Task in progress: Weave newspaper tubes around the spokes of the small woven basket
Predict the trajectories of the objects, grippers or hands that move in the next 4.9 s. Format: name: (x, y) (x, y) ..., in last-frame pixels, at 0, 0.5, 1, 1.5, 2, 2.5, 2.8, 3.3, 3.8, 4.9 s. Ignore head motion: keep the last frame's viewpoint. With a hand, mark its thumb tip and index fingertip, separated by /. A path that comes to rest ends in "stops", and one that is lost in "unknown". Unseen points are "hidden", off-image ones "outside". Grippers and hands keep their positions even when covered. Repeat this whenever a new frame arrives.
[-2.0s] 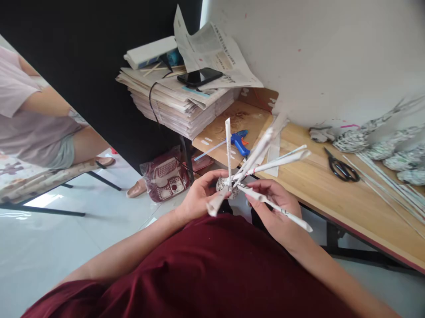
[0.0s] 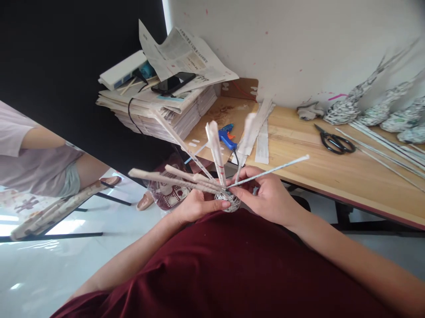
small woven newspaper basket with spokes: (227, 200) (227, 198) (229, 196) (230, 197) (231, 201) (228, 198) (231, 199) (227, 197) (228, 192) (226, 189)
left hand: (230, 204)/(234, 188) (232, 203)/(233, 190) (231, 204)/(229, 184) (232, 206)/(232, 185) (234, 208)/(234, 191) (236, 205)/(233, 191) (235, 201)/(232, 188) (234, 199)/(233, 185) (237, 193)/(232, 184) (234, 192)/(234, 181)
right hand: (230, 187)/(233, 187) (236, 185)/(230, 186) (236, 187)/(232, 184) (230, 180)/(232, 176) (229, 186)/(236, 183) (232, 196)/(227, 192) (237, 188)/(237, 189) (242, 182)/(246, 183) (239, 189)/(239, 196) (233, 187)/(234, 182)

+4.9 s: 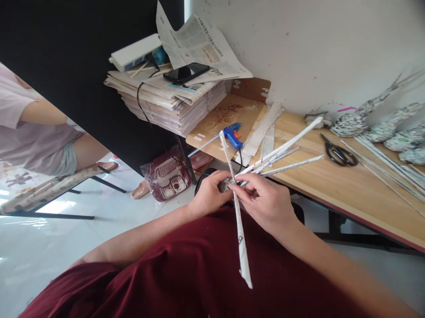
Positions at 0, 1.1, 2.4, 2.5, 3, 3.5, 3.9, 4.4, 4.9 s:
small woven newspaper basket with spokes: (228, 186) (232, 191) (237, 189) (237, 189) (236, 191) (234, 189) (235, 188) (240, 188) (239, 187)
right hand: (236, 185)/(238, 181) (243, 191)/(235, 187) (247, 194)/(243, 185) (248, 193)/(245, 181) (244, 189)/(243, 187) (245, 193)/(241, 190) (243, 193)/(237, 192) (245, 193)/(242, 192) (248, 190)/(250, 181)

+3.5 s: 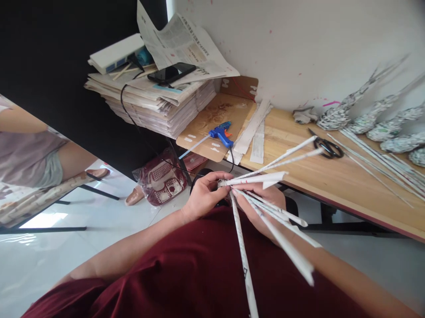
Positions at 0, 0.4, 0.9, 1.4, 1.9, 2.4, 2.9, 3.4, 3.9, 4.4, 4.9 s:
small woven newspaper basket with spokes: (226, 188) (227, 187) (232, 186) (231, 186) (235, 188) (236, 194) (236, 191) (234, 176) (237, 179) (232, 188) (232, 195)
left hand: (233, 187)/(231, 177) (233, 188)/(223, 181) (234, 188)/(234, 184) (234, 186)/(228, 185) (235, 187)/(228, 184) (238, 193)/(232, 190) (237, 186)/(228, 185) (232, 171)/(225, 171) (235, 176)/(228, 176) (233, 184)/(223, 182) (237, 191)/(226, 187)
right hand: (237, 191)/(233, 188) (235, 191)/(229, 191) (237, 191)/(234, 190) (240, 189)/(241, 179) (238, 197)/(237, 197) (243, 194)/(239, 191) (240, 201)/(236, 196) (250, 196)/(234, 193) (241, 185)/(236, 170) (245, 193)/(240, 190) (243, 186)/(240, 182)

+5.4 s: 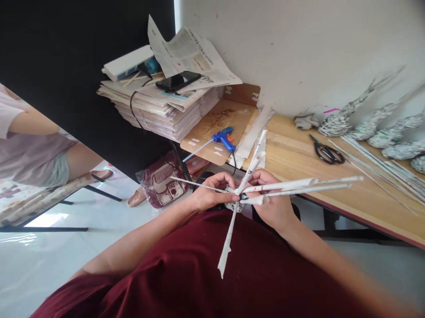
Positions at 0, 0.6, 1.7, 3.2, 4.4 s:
small woven newspaper basket with spokes: (234, 200) (241, 204) (236, 173) (260, 141) (249, 150)
left hand: (241, 201)/(233, 189) (242, 202)/(239, 191) (234, 172)/(229, 161) (261, 135)/(257, 130) (249, 146)/(244, 139)
right hand: (243, 185)/(246, 186) (241, 180)/(246, 180) (260, 191)/(257, 189) (376, 182)/(383, 189) unknown

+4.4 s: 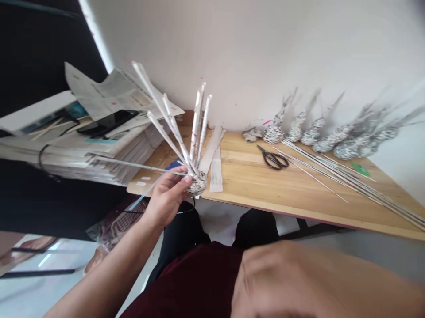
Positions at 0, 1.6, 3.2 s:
small woven newspaper basket with spokes: (195, 183) (204, 201) (211, 199)
left hand: (192, 179)/(188, 172) (201, 197)/(196, 187) (208, 194)/(200, 186)

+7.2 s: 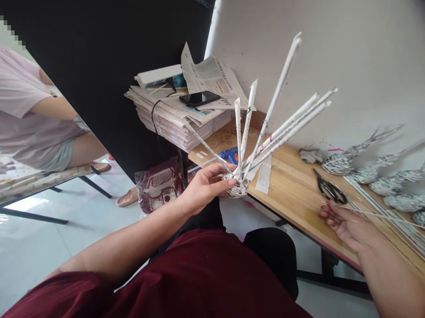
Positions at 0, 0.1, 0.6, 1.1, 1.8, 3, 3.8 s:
small woven newspaper basket with spokes: (236, 185) (236, 185) (239, 189) (239, 193) (241, 196) (247, 202) (245, 199)
long rolled newspaper tube: hidden (378, 213) (364, 194) (343, 164) (349, 175) (338, 157) (349, 171)
left hand: (238, 182)/(236, 170) (239, 183)/(237, 170) (241, 181)/(241, 173) (245, 191)/(245, 180) (249, 196)/(242, 185) (249, 207)/(253, 197) (250, 205)/(253, 194)

